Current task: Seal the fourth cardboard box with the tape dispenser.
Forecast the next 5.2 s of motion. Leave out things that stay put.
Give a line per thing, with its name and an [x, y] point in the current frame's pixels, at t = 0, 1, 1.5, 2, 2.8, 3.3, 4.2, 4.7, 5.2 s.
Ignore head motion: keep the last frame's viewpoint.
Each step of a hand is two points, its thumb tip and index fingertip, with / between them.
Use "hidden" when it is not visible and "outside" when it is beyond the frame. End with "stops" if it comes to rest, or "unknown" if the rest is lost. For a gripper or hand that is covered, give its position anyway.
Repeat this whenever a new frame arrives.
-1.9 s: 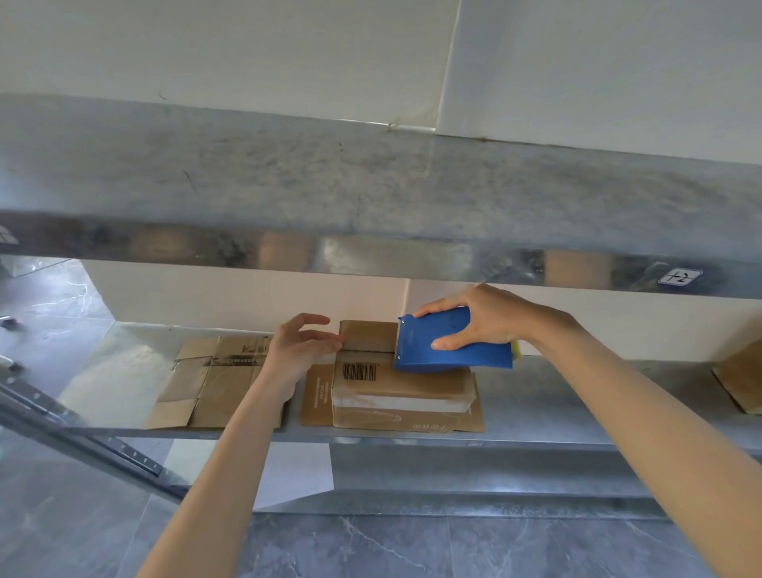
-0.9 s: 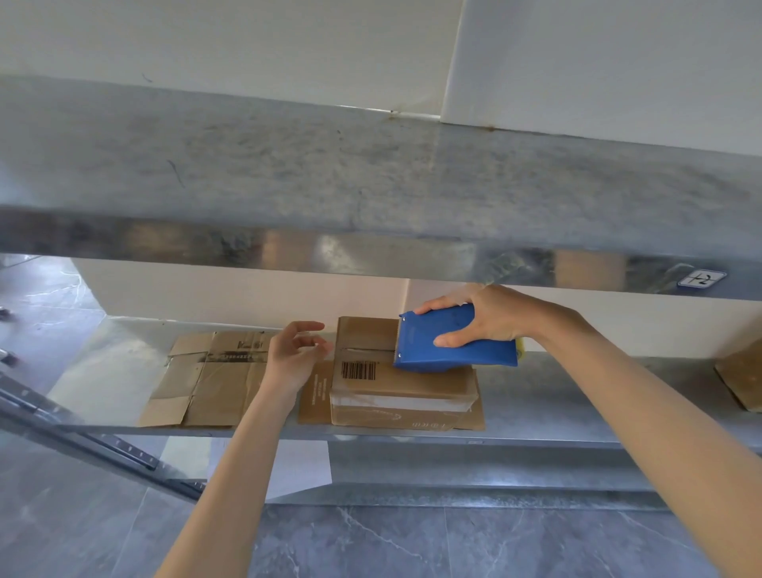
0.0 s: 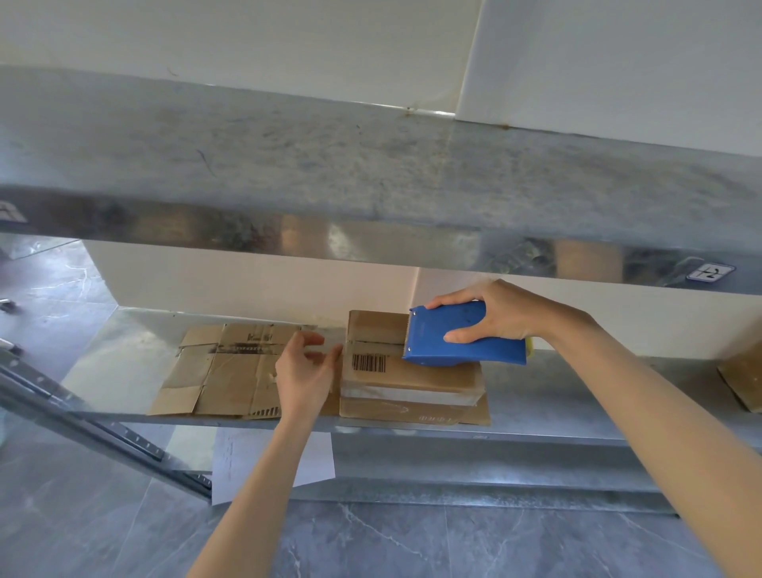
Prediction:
blue tape dispenser: [464, 336] [467, 340] [479, 337] [551, 350] [557, 359] [538, 353] [514, 359] [511, 363] [513, 366]
small cardboard box with barcode: [410, 368] [416, 375] [418, 376] [426, 373] [430, 372] [428, 371] stops
left hand: [338, 341]/[323, 340] [393, 349]/[380, 316] stops
right hand: [442, 335]/[424, 303] [440, 339]/[425, 302] [456, 337]/[435, 299] [527, 349]/[502, 313] [526, 359]/[505, 324] [503, 355]/[486, 313] [494, 357]/[514, 321] [498, 366]/[519, 343] [514, 357]/[521, 335]

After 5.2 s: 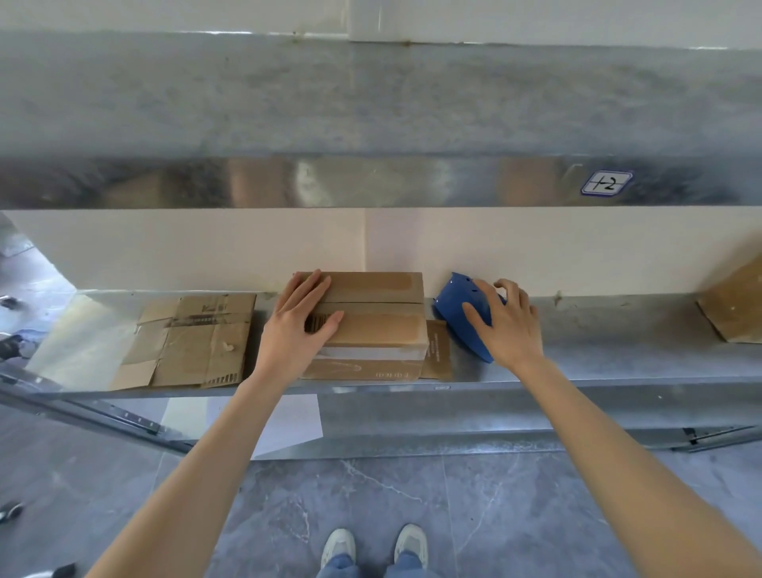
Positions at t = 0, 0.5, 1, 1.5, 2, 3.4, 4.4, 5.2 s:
small cardboard box with barcode: [367, 324] [363, 325] [359, 324] [357, 325] [351, 326] [352, 325] [350, 325] [370, 335]
left hand: [338, 311]/[327, 276] [339, 315]/[322, 273] [343, 318]/[332, 277] [348, 321]/[332, 276] [348, 320]/[316, 265] [346, 316]/[326, 276] [342, 317]/[313, 278] [356, 327]/[302, 322]
right hand: [470, 305]/[480, 283] [357, 323]/[343, 291] [354, 329]/[341, 287] [354, 323]/[347, 284] [365, 306]/[359, 269] [375, 296]/[370, 265] [390, 294]/[386, 275] [392, 316]/[391, 292]

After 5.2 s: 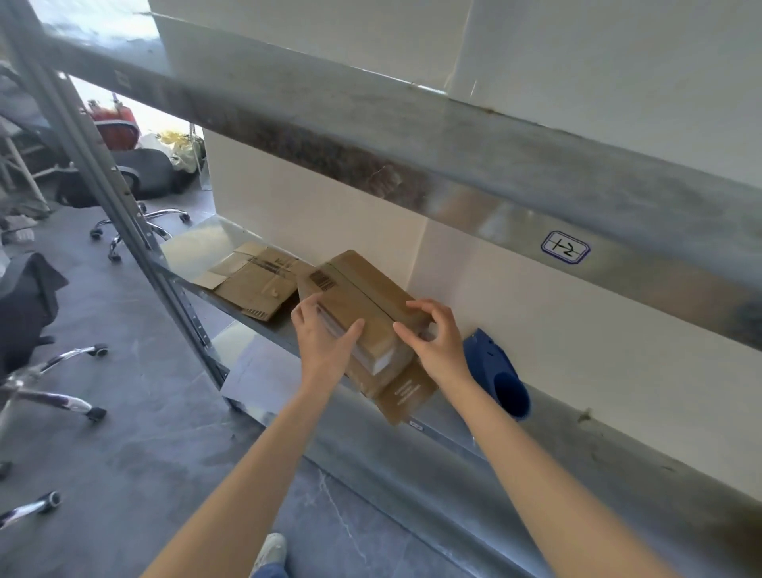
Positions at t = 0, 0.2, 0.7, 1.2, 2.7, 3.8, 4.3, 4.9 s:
blue tape dispenser: [497, 374] [497, 374] [479, 385] [485, 381] [461, 350] [478, 368] [505, 382] [513, 372]
left hand: [362, 318]/[326, 293] [357, 318]/[324, 294] [346, 325]/[327, 293] [342, 332]/[327, 300] [390, 331]/[411, 303] [348, 329]/[361, 310] [358, 356]/[367, 333] [356, 354]/[374, 342]
right hand: [394, 324]/[405, 306] [398, 323]/[401, 308] [472, 357]/[481, 332] [464, 385]/[491, 336] [460, 384]/[447, 325] [477, 387]/[451, 341] [503, 398]/[476, 357] [510, 384]/[491, 341]

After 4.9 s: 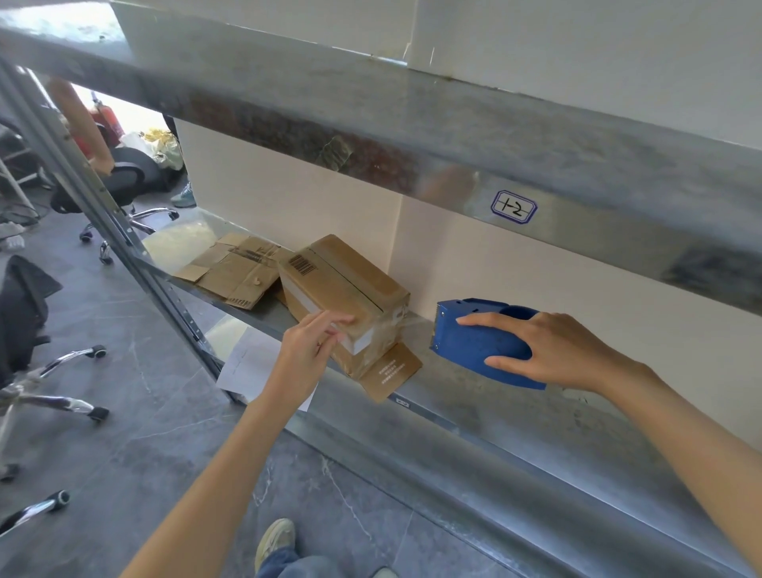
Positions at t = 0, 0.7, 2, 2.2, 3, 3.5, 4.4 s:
blue tape dispenser: [488, 342] [479, 334] [468, 334] [465, 330] [439, 337] [448, 330] [430, 323]
small cardboard box with barcode: [345, 305] [342, 299] [330, 289] [330, 289] [324, 315] [328, 315] [332, 310]
left hand: [336, 335]/[352, 322] [345, 325]/[351, 319] [351, 327]/[352, 301] [375, 343]/[367, 292] [336, 356]/[342, 326] [336, 355]/[344, 324] [339, 354]/[347, 319]
right hand: [485, 353]/[463, 312] [481, 345]/[461, 304] [472, 345]/[451, 303] [466, 342]/[448, 299] [444, 351]/[410, 316] [447, 337]/[418, 299] [424, 331]/[415, 277]

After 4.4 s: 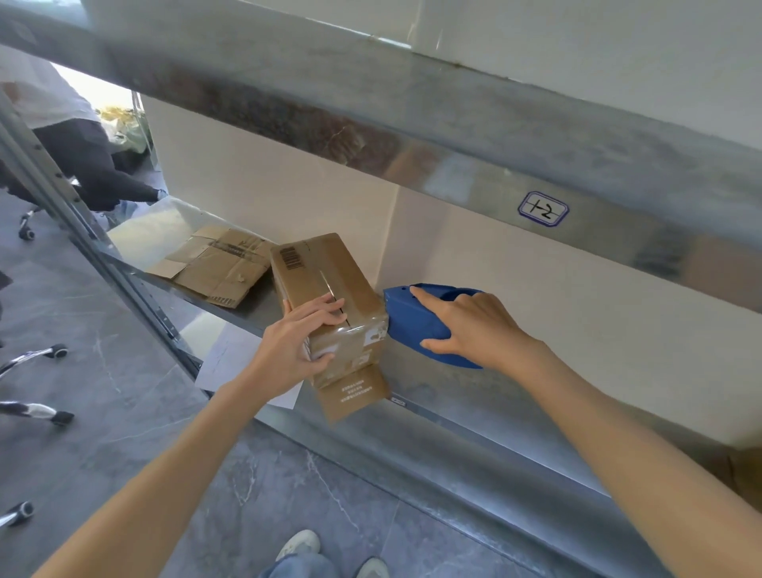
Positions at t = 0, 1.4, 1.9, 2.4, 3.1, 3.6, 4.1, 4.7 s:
blue tape dispenser: [432, 323] [443, 339] [442, 342] [459, 328] stops
left hand: [335, 355]/[343, 319] [335, 350]/[342, 312] [350, 345]/[345, 314] [341, 341]/[341, 313] [309, 332]/[342, 313] [311, 339]/[334, 307] [303, 341]/[333, 306] [312, 337]/[332, 310]
right hand: [423, 331]/[413, 274] [430, 343]/[447, 304] [411, 328]/[422, 282] [363, 333]/[358, 298] [369, 305]/[357, 300] [383, 311]/[360, 296] [391, 309]/[361, 294] [373, 310]/[358, 300]

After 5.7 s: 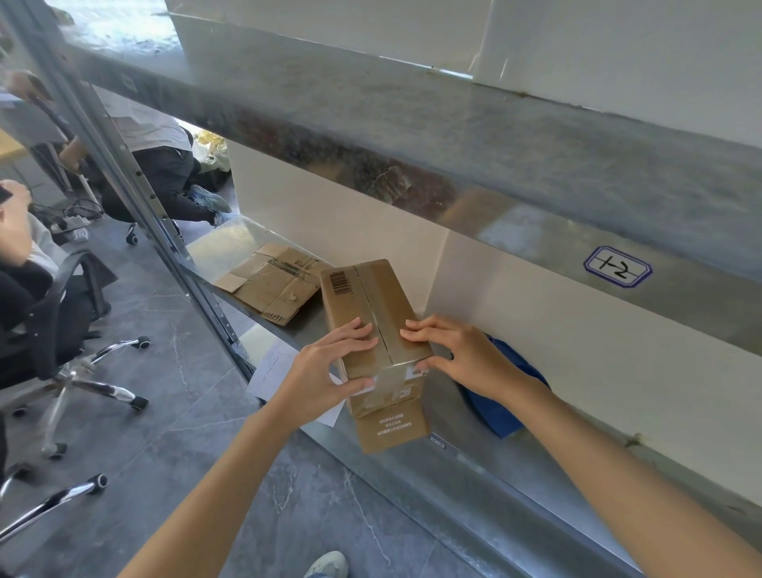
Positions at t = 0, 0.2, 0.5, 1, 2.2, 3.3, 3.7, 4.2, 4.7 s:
small cardboard box with barcode: [375, 340] [375, 339] [375, 341] [375, 343] [375, 345] [369, 324] [367, 323] [365, 323] [347, 316]
left hand: [377, 378]/[377, 336] [384, 378]/[377, 337] [389, 376]/[377, 338] [383, 363]/[377, 336] [374, 368]/[376, 339] [338, 326]/[337, 273] [329, 320]/[327, 282] [306, 314]/[323, 276] [282, 348]/[312, 270]
right hand: [417, 365]/[403, 327] [403, 372]/[401, 330] [397, 370]/[402, 332] [387, 366]/[401, 336] [398, 376]/[400, 333] [426, 358]/[431, 326] [371, 361]/[446, 321] [394, 361]/[449, 321] [401, 351]/[422, 295]

